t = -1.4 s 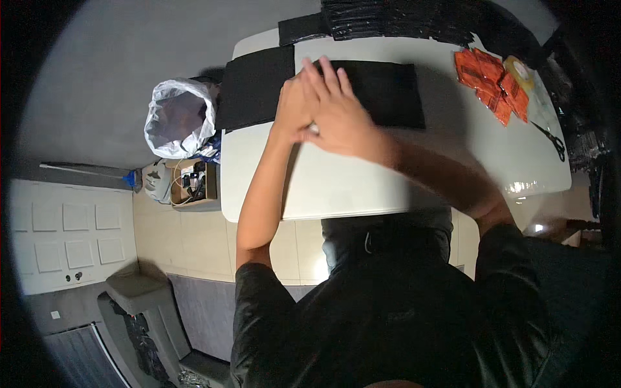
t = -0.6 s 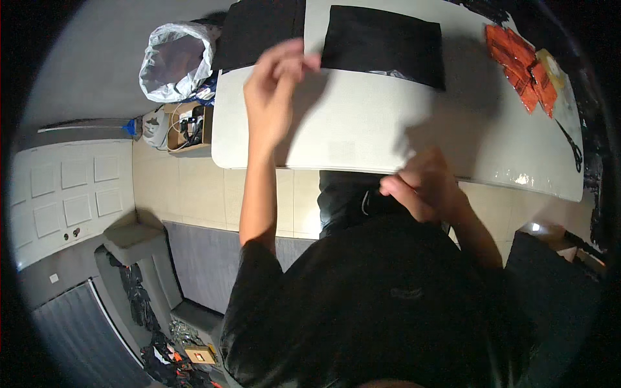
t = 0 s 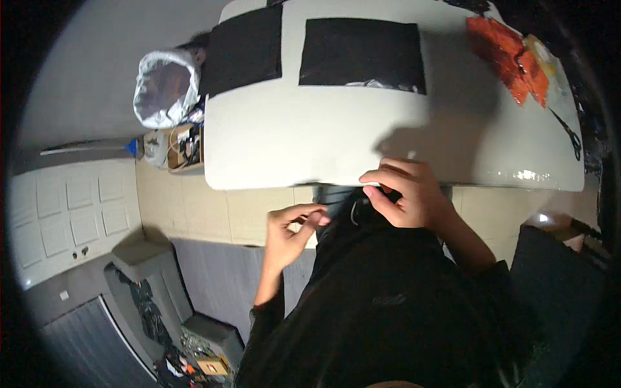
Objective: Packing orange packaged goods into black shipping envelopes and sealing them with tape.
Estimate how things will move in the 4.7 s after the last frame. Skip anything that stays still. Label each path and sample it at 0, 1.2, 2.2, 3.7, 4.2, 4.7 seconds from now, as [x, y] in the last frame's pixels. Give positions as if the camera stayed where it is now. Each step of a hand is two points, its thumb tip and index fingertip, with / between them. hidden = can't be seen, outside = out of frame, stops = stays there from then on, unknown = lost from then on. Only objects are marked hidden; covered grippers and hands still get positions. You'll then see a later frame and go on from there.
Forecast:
black plastic shipping envelope: [363, 54] [374, 51] [363, 44] [373, 70] [365, 69] [369, 78]
left hand: [315, 212]/[320, 207] [343, 28]/[341, 13] [328, 13]/outside [320, 54]/[306, 52] [313, 50]/[306, 47] [313, 52]/[310, 46]
right hand: [371, 191]/[371, 183] [403, 23]/[410, 16] [392, 18]/[399, 16] [409, 41]/[406, 29] [411, 45]/[416, 37] [414, 48]/[418, 42]

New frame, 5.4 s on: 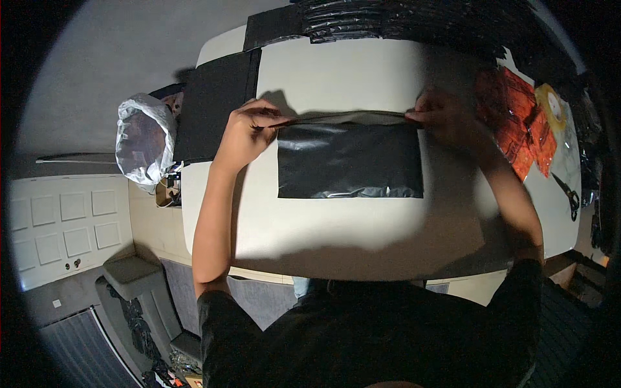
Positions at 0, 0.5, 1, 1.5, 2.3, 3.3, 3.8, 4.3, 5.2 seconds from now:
left hand: [275, 129]/[290, 117] [274, 132]/[295, 119] [268, 133]/[294, 125] [266, 135]/[285, 124] [272, 129]/[277, 121] [352, 160]/[373, 143] [339, 167]/[335, 158] [315, 138]/[336, 102] [279, 148]/[292, 117]
right hand: [418, 124]/[414, 117] [418, 131]/[411, 127] [420, 138]/[404, 128] [430, 150]/[425, 152] [393, 168]/[389, 143] [394, 160]/[392, 136] [396, 163]/[391, 139] stops

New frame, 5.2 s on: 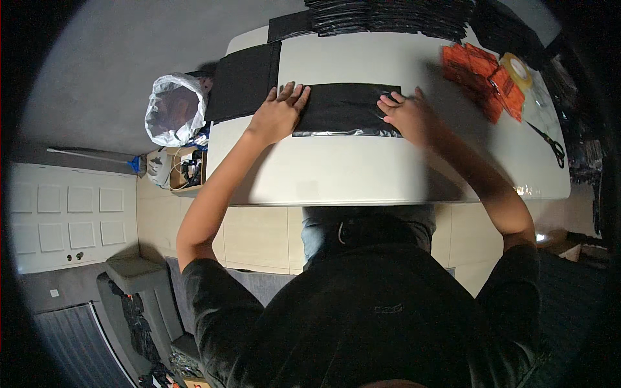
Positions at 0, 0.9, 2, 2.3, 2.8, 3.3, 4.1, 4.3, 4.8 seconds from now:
left hand: [294, 111]/[304, 88] [299, 105]/[301, 83] [360, 108]/[338, 76] [338, 116]/[314, 85] [328, 101]/[328, 74] [293, 111]/[301, 88] [309, 224]/[310, 217] [318, 222]/[300, 227] [322, 211]/[302, 218]
right hand: [386, 120]/[381, 103] [387, 120]/[382, 103] [385, 119]/[381, 102] [387, 119]/[382, 103] [386, 119]/[382, 103] [385, 120]/[380, 104] [400, 123]/[384, 97] stops

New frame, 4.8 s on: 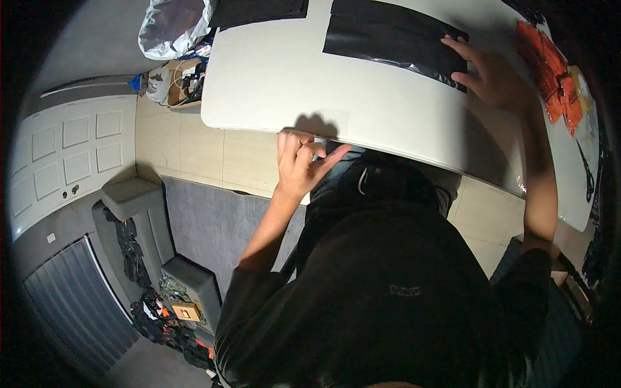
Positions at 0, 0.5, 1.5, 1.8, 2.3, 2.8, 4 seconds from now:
piece of clear tape: [332, 127] [331, 128] [413, 27] [434, 23] [434, 38] [433, 40] hidden
left hand: [342, 149]/[319, 154] [340, 148]/[325, 148] [408, 15]/[396, 7] [431, 8]/outside [433, 44]/[429, 35] [435, 48]/[429, 36] [412, 78]/[405, 31]
right hand: [458, 77]/[446, 40] [459, 76]/[446, 40] [451, 79]/[442, 31] [448, 78]/[446, 16] [445, 76]/[456, 13] [446, 76]/[453, 16] [420, 86]/[429, 33]

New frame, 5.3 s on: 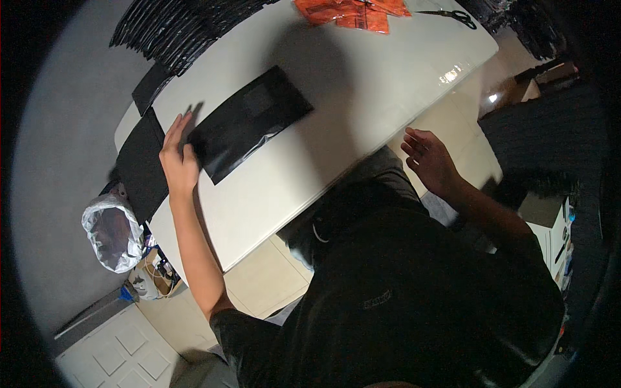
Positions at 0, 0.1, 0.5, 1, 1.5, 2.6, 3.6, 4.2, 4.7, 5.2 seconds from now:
piece of clear tape: [400, 121] [400, 121] [404, 114] [353, 137] [259, 158] [199, 133] [209, 138] [212, 140] stops
left hand: [185, 151]/[189, 116] [184, 149]/[188, 115] [183, 148]/[183, 114] [195, 151]/[197, 116] [262, 170]/[248, 148] [193, 140]/[183, 147] [206, 164]/[200, 162] [209, 171]/[205, 166] stops
right hand: [418, 132]/[408, 132] [417, 131]/[409, 132] [414, 126]/[410, 127] [361, 140]/[344, 124] [283, 157]/[267, 144] [195, 123]/[192, 125] [209, 132]/[192, 120] stops

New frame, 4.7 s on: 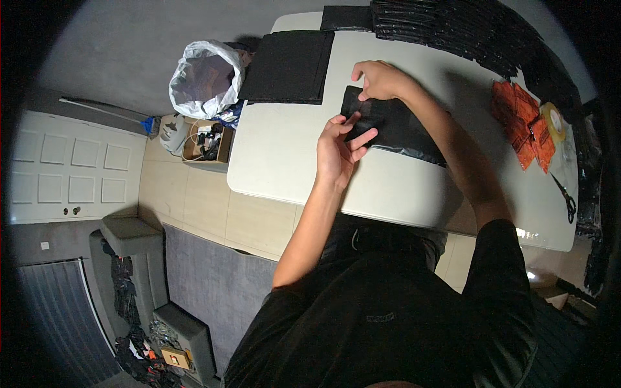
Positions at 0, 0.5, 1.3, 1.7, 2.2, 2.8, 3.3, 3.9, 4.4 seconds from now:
black plastic shipping envelope: [396, 124] [396, 124] [396, 124] [396, 124] [396, 124] [393, 127] [395, 95] [395, 112] [399, 107]
left hand: [345, 125]/[344, 119] [344, 128]/[343, 121] [323, 158]/[320, 155] [330, 161]/[328, 157] [332, 164]/[331, 164] [336, 157]/[335, 162] [394, 132]/[380, 129] [384, 110]/[373, 112] [385, 101]/[384, 90]
right hand: [362, 97]/[355, 78] [362, 99]/[355, 80] [342, 143]/[360, 97] [456, 127]/[460, 113] [481, 222]/[480, 226] [381, 98]/[382, 88] [425, 84]/[414, 78] [416, 111]/[427, 115] [416, 102]/[417, 97]

